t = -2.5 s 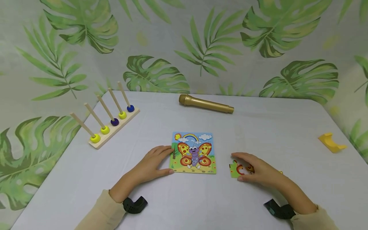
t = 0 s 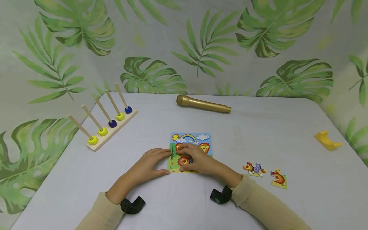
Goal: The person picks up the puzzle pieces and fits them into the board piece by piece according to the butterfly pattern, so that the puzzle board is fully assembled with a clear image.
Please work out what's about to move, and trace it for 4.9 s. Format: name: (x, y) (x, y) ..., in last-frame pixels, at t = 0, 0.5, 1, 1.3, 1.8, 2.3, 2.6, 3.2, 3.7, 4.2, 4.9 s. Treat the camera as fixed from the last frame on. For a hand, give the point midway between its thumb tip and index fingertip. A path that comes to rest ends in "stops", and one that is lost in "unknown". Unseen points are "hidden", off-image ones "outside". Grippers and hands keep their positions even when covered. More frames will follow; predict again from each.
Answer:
puzzle piece with purple butterfly body: (255, 169) (255, 169) (255, 169) (255, 169) (255, 169) (255, 169) (255, 169) (255, 169) (255, 169) (253, 169) (200, 160)
right hand: (180, 160) (181, 159) (182, 156) (182, 157) (182, 155) (182, 155) (185, 149) (246, 151) (253, 166) (250, 169) (200, 160)

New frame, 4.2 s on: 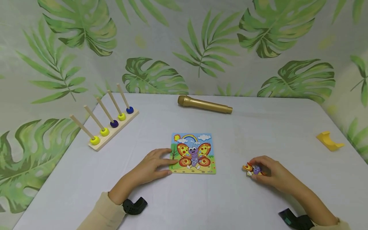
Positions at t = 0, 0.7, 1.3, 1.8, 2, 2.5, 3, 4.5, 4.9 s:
puzzle piece with purple butterfly body: (255, 169) (202, 160) (195, 161) stops
right hand: (251, 169) (202, 160) (191, 163) (191, 163) (191, 163) (198, 163) (197, 162) (283, 176) (280, 178)

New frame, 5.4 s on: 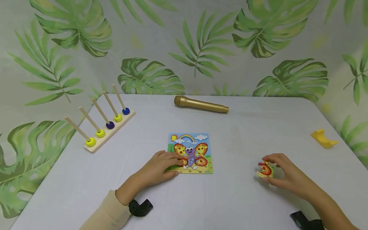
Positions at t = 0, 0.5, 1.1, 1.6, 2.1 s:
corner puzzle piece with red wing: (265, 171) (215, 163) (203, 162) stops
right hand: (263, 169) (216, 162) (202, 162) stops

